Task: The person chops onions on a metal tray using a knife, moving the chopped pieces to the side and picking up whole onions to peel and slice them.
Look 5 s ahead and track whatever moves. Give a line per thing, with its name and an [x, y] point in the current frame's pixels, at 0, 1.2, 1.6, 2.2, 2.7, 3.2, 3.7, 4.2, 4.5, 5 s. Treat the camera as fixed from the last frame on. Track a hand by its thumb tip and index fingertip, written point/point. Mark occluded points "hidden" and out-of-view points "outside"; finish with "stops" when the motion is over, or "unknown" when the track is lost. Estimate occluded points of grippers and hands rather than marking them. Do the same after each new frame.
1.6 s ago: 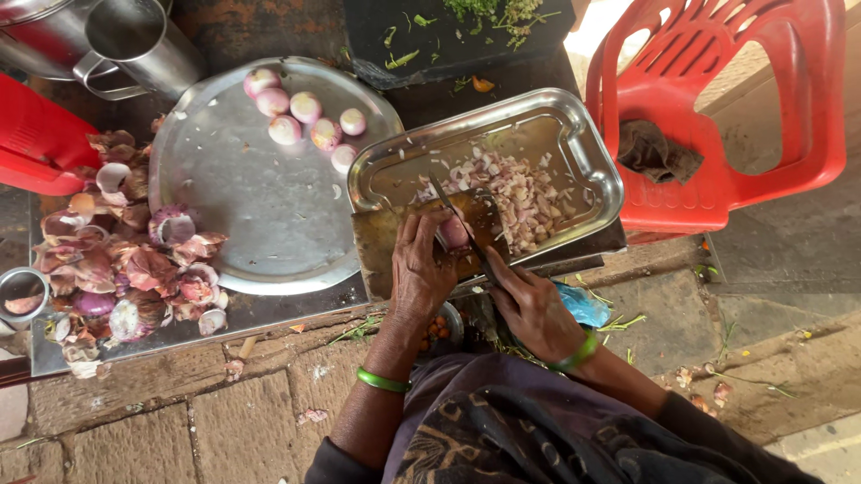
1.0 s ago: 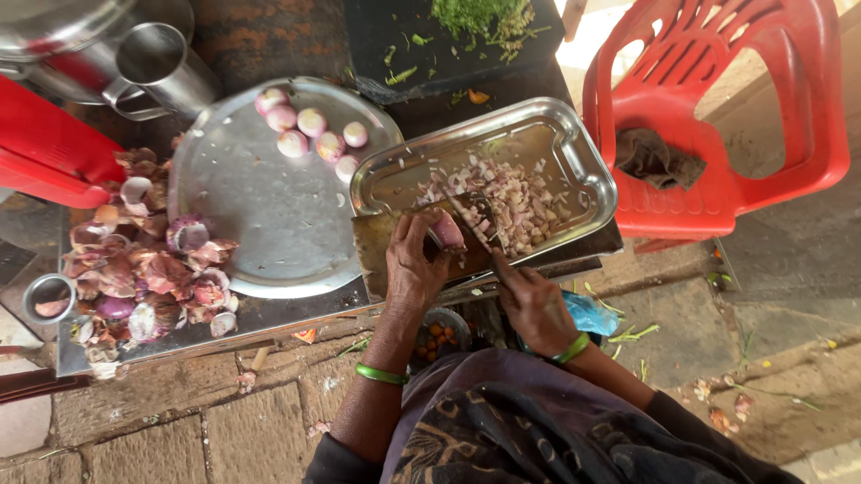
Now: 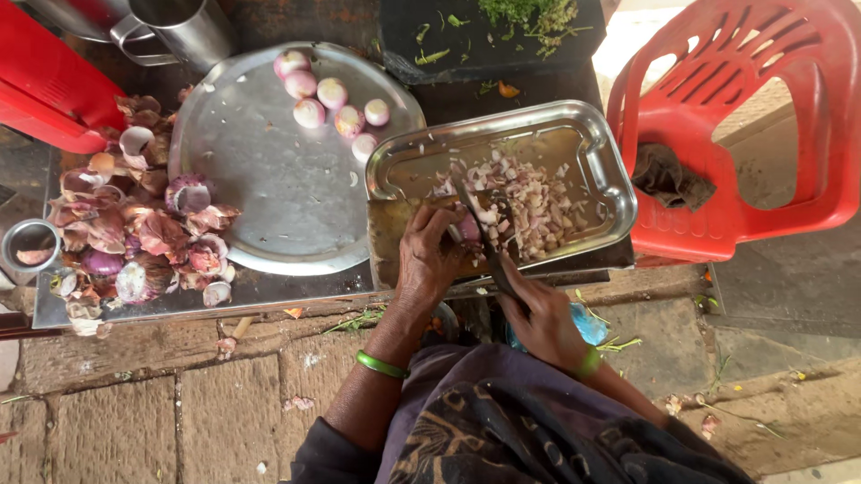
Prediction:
dark-handled kitchen knife: [486, 242] [497, 244] [488, 243] [488, 256] [494, 255] [496, 260] [491, 259] [495, 258] [496, 263] [487, 258]
right hand: [503, 299]/[505, 250] [516, 300]/[521, 251] [509, 307]/[510, 255] [504, 303]/[498, 253] [511, 301]/[505, 259] [517, 315]/[519, 268] [515, 314]/[514, 269] [513, 312]/[513, 264] [511, 310]/[506, 263] [509, 306]/[505, 262]

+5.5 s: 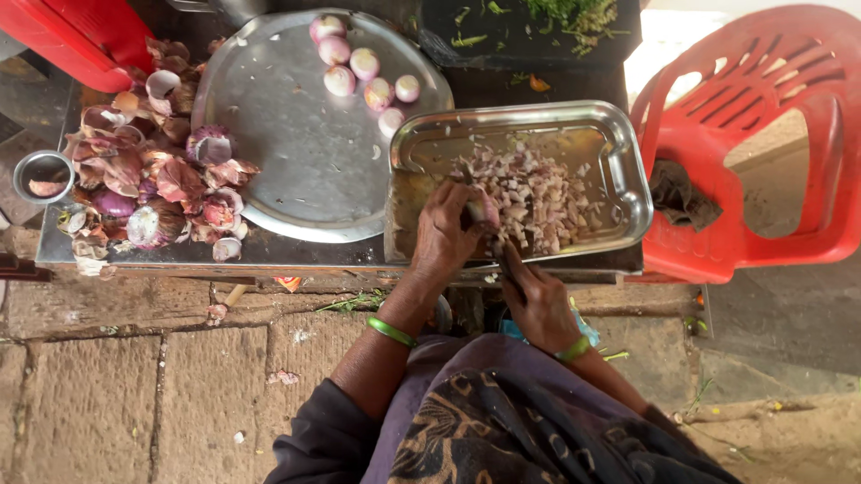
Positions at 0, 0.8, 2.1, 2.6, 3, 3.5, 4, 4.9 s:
dark-handled kitchen knife: [499, 239] [533, 232] [509, 213] [506, 220] [501, 215] [505, 225] [502, 212] [538, 218]
left hand: [490, 227]/[477, 197] [486, 209]/[489, 174] [479, 224]/[488, 191] [480, 222]/[485, 191] [482, 225]/[482, 193] [477, 224]/[478, 194] [482, 222]/[482, 212] [492, 225]/[483, 199]
right hand: [506, 286]/[507, 243] [544, 280]/[551, 236] [525, 269]/[529, 229] [522, 269]/[524, 227] [520, 266]/[520, 232] [516, 266]/[518, 226] [514, 264]/[516, 227] [542, 275]/[555, 230]

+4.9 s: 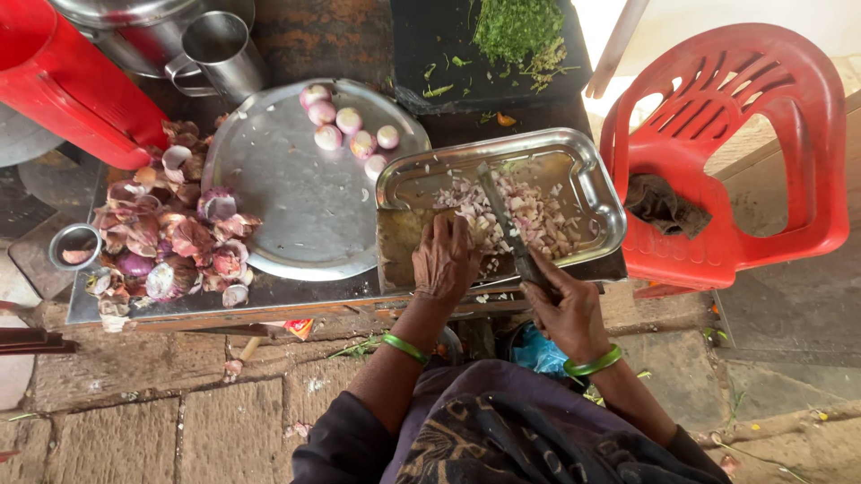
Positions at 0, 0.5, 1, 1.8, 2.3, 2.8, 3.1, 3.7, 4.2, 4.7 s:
dark-handled kitchen knife: [514, 239] [490, 249] [484, 247] [475, 243] [478, 245] [477, 245] [477, 244] [480, 243] [473, 248] [481, 248]
peeled red onion piece: [474, 231] [463, 234] [459, 236] [458, 235] [458, 236] [460, 239] [457, 237] [454, 236] [452, 239] [452, 227]
left hand: [474, 251]/[463, 227] [452, 250]/[452, 226] [444, 249]/[452, 229] [446, 248]/[454, 235] [445, 239]/[453, 228] [442, 238]/[451, 224] [439, 241]/[448, 225] [441, 236]/[438, 222] [433, 236]/[442, 231] [439, 219]/[450, 222]
right hand: [524, 293]/[531, 249] [513, 297]/[505, 256] [510, 294]/[502, 255] [494, 287]/[488, 246] [496, 284]/[488, 245] [489, 285]/[484, 244] [490, 285]/[482, 247] [497, 283]/[494, 240] [487, 293]/[482, 251] [496, 298]/[498, 256]

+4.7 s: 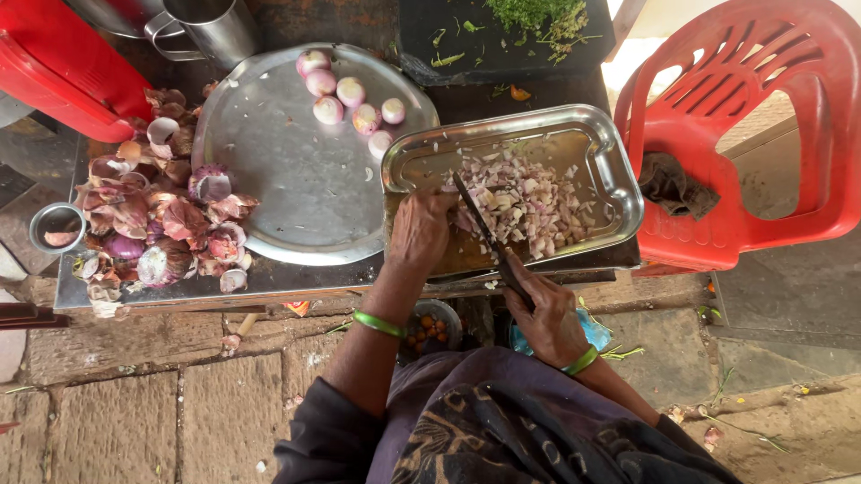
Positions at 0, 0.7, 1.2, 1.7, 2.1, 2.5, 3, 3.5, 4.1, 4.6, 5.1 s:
dark-handled kitchen knife: [491, 239] [477, 236] [476, 237] [477, 250] [531, 215] [568, 211] [528, 224] [583, 176] stops
small wooden cutting board: [444, 234] [444, 234] [444, 234] [450, 233] [485, 225] [475, 224] [466, 224] [462, 217] [431, 232] [428, 231] [434, 222]
pile of chopped onion: [522, 200] [522, 200] [522, 200] [522, 200] [557, 193] [551, 194] [541, 187] [540, 193] [534, 189] [541, 214] [552, 197]
left hand: [447, 206]/[458, 209] [435, 222]/[450, 214] [440, 223]/[453, 213] [415, 194]/[407, 169] [442, 191]/[419, 162] [481, 248]/[446, 160] [443, 165]/[392, 118] [474, 285]/[493, 179] [432, 292]/[440, 197] [440, 285]/[455, 191] [446, 278]/[457, 181]
right hand: [506, 292]/[509, 248] [496, 282]/[494, 241] [490, 280]/[489, 239] [503, 295]/[502, 247] [550, 249]/[556, 205] [584, 238]/[603, 195] [577, 253]/[571, 220] [598, 214]/[603, 182] [457, 171]/[450, 173] [510, 194]/[504, 187] [504, 236]/[488, 228]

